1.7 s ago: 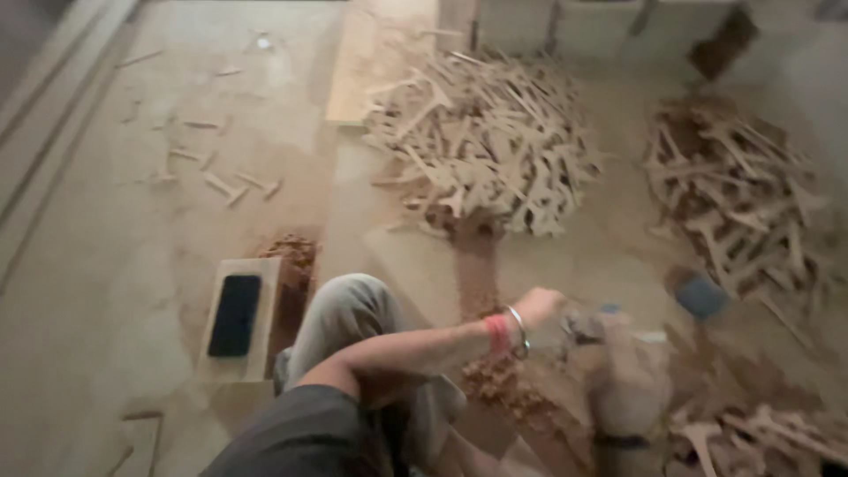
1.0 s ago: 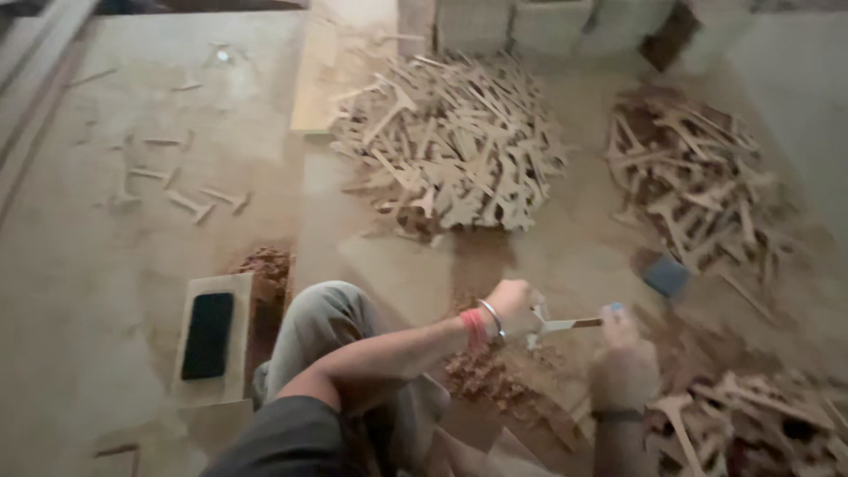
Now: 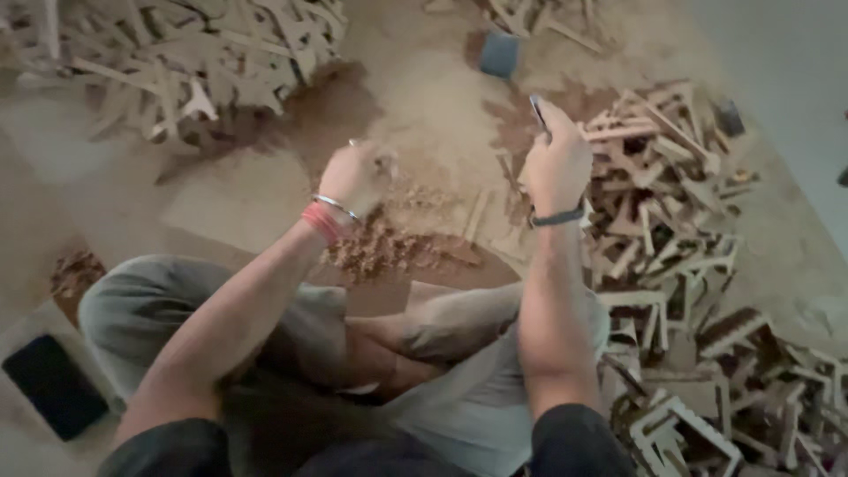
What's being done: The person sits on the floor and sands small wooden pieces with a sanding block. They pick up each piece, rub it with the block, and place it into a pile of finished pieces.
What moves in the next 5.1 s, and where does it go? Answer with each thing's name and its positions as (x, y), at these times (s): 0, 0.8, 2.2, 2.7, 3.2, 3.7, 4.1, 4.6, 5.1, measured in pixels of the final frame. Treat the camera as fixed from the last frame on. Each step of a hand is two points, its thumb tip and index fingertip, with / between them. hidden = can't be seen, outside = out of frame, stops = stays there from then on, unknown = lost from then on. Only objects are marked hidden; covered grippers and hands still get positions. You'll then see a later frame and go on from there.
blue sanding block: (539, 115) (518, 99) (439, 117) (471, 96) (427, 130) (460, 100) (458, 107) (438, 125) (422, 129)
T-shaped wooden piece: (477, 215) hidden (423, 127) (443, 122) (422, 132) (411, 143) (420, 151) (413, 161) (431, 141)
left hand: (392, 172)/(388, 161) (447, 223)/(451, 213) (426, 136)/(427, 140) (430, 133)/(427, 139) (406, 159)/(407, 162) (399, 162)/(405, 149) (401, 169)/(402, 166) (391, 182)/(401, 161) (397, 170)/(402, 179)
right hand: (545, 131)/(538, 101) (524, 118)/(521, 90) (449, 154)/(439, 114) (464, 146)/(467, 97) (439, 167)/(431, 122) (446, 160)/(442, 118) (459, 159)/(447, 117) (450, 174)/(430, 133) (449, 166)/(440, 118)

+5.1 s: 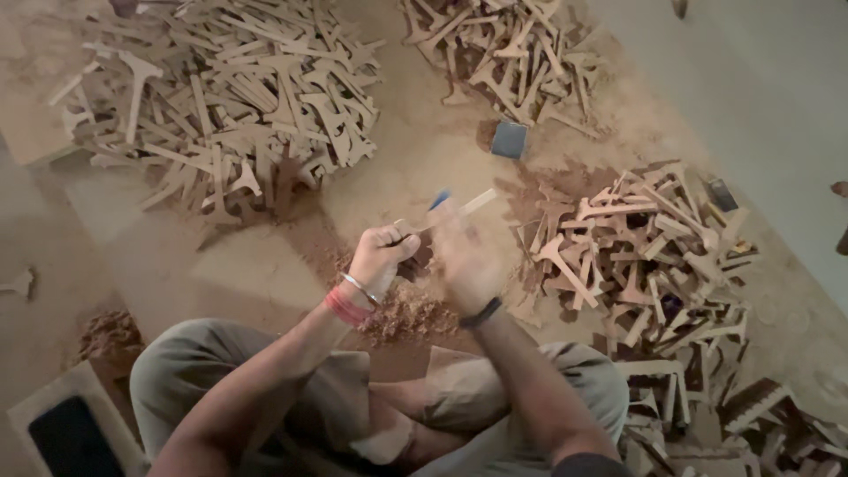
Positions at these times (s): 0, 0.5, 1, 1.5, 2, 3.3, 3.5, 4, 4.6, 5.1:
blue sanding block: (440, 203) (469, 189) (433, 209) (439, 198) (428, 207) (416, 205) (408, 198) (430, 189) (441, 195) (410, 235)
T-shaped wooden piece: (450, 216) (437, 227) (447, 233) (412, 176) (410, 166) (391, 160) (379, 166) (392, 171) (391, 190) (390, 198)
left hand: (415, 239)/(420, 246) (411, 235)/(416, 246) (429, 266)/(432, 258) (439, 196)/(444, 194) (438, 176)/(442, 188) (422, 174)/(427, 166) (408, 178)/(419, 171) (419, 185)/(420, 192) (414, 203)/(422, 202) (412, 210)/(416, 211)
right hand: (464, 235)/(457, 193) (466, 233)/(471, 197) (445, 243)/(433, 217) (455, 228)/(443, 197) (449, 250)/(423, 211) (452, 256)/(415, 215) (443, 248)/(405, 208) (448, 243)/(422, 200) (447, 263)/(423, 221) (440, 264)/(413, 234)

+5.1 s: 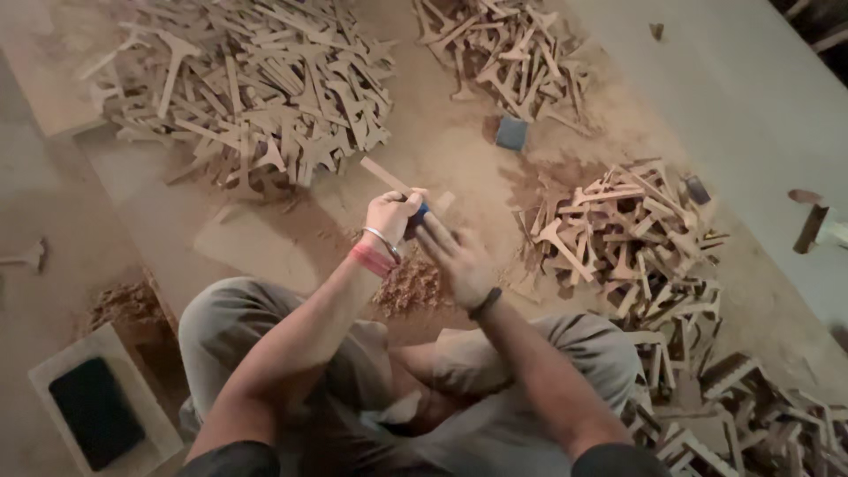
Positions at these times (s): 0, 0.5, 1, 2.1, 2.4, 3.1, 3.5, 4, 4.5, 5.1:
blue sanding block: (421, 215) (447, 208) (428, 206) (444, 192) (430, 205) (433, 196) (425, 202) (458, 166) (419, 214) (486, 167)
T-shaped wooden piece: (399, 184) (431, 223) (415, 202) (400, 171) (401, 174) (409, 155) (406, 158) (407, 165) (403, 176) (409, 171)
left hand: (419, 196)/(423, 197) (429, 207)/(430, 206) (421, 210)/(432, 199) (429, 193)/(434, 186) (423, 192)/(429, 187) (435, 163)/(440, 157) (430, 168)/(436, 162) (429, 179)/(434, 180) (423, 184)/(429, 178) (431, 199)/(423, 188)
right hand: (447, 243)/(425, 213) (447, 232)/(438, 205) (442, 240)/(433, 208) (457, 237)/(441, 201) (451, 243)/(433, 210) (466, 234)/(434, 201) (458, 232)/(427, 203) (471, 217)/(449, 180) (445, 243)/(423, 210) (495, 195)/(486, 163)

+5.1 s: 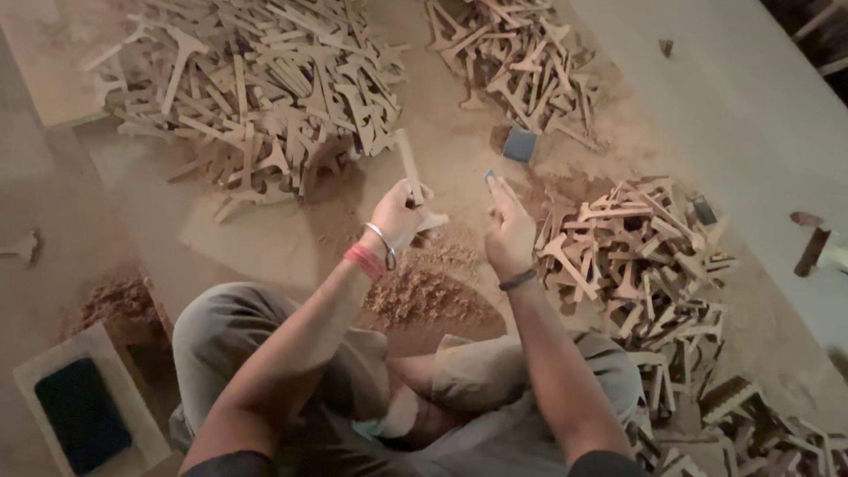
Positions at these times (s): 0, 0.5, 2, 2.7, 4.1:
blue sanding block: (492, 179) (474, 170) (470, 176) (521, 182) (521, 180)
T-shaped wooden piece: (413, 179) (444, 205) (443, 207) hidden hidden
left hand: (434, 208)/(426, 196) (428, 220)/(431, 208) (410, 219)/(415, 225) (410, 241)/(403, 237) (381, 228)/(377, 224)
right hand: (500, 207)/(492, 175) (475, 212)/(469, 175) (476, 222)/(474, 202) (524, 209)/(519, 182) (526, 198)/(522, 173)

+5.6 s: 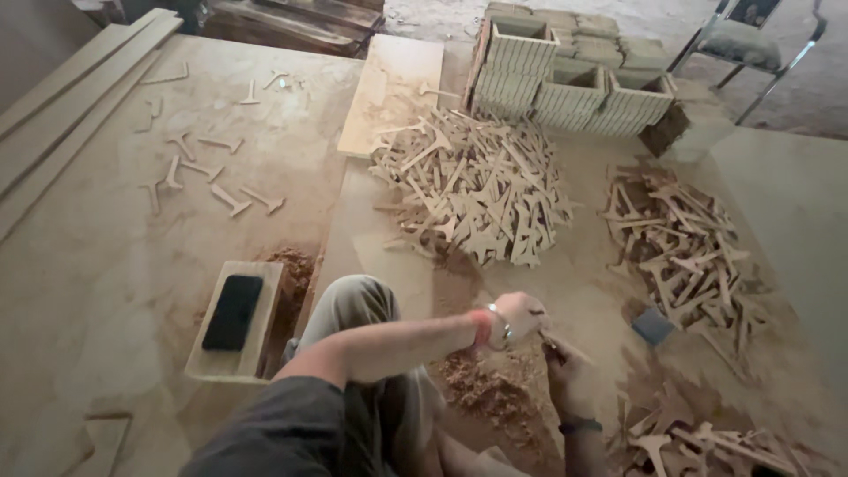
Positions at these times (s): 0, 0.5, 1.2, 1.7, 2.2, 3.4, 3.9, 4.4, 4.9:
blue sanding block: (550, 343) (585, 338) (595, 340) (551, 339) (596, 336) (576, 340) (570, 331) (608, 334) (533, 341)
T-shaped wooden piece: (560, 343) (557, 339) (567, 346) (569, 344) (545, 342) (540, 350) (541, 348) (547, 349) (558, 349)
left hand: (548, 329)/(548, 327) (542, 327)/(543, 325) (545, 328)/(548, 333) (540, 327)/(546, 331) (515, 327)/(523, 331) (504, 338)/(524, 317) (508, 341)/(520, 344) (510, 338)/(517, 342) (505, 344)/(512, 349)
right hand: (548, 346)/(550, 341) (564, 363)/(571, 331) (556, 367)/(573, 332) (553, 368)/(564, 331) (547, 367)/(568, 342) (567, 367)/(570, 335) (558, 370)/(566, 331) (570, 363)/(583, 329) (538, 369)/(546, 330)

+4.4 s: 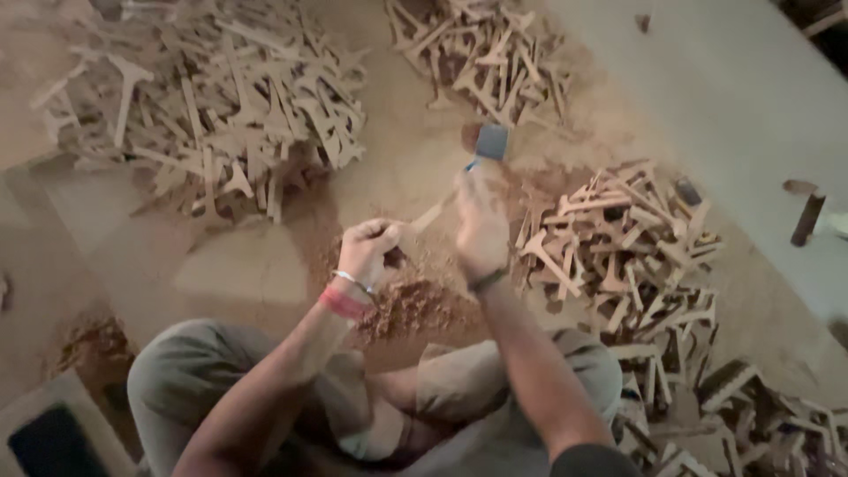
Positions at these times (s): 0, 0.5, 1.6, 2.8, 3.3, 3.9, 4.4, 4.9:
blue sanding block: (470, 171) (416, 222) (416, 205) (418, 210) (425, 199) (426, 209) (400, 207) (417, 190)
T-shaped wooden piece: (432, 215) (440, 207) (445, 212) (449, 203) (424, 172) (389, 186) (369, 184) (362, 186)
left hand: (397, 228)/(405, 227) (397, 235)/(404, 235) (396, 230)/(403, 234) (434, 232)/(436, 216) (440, 220)/(444, 207) (416, 201)/(420, 196) (395, 191)/(400, 188) (395, 202)/(404, 191)
right hand: (456, 218)/(449, 181) (435, 241)/(420, 207) (432, 246)/(415, 211) (441, 237)/(410, 214) (445, 234)/(423, 203) (447, 237)/(426, 202) (419, 245)/(400, 213) (426, 240)/(413, 202)

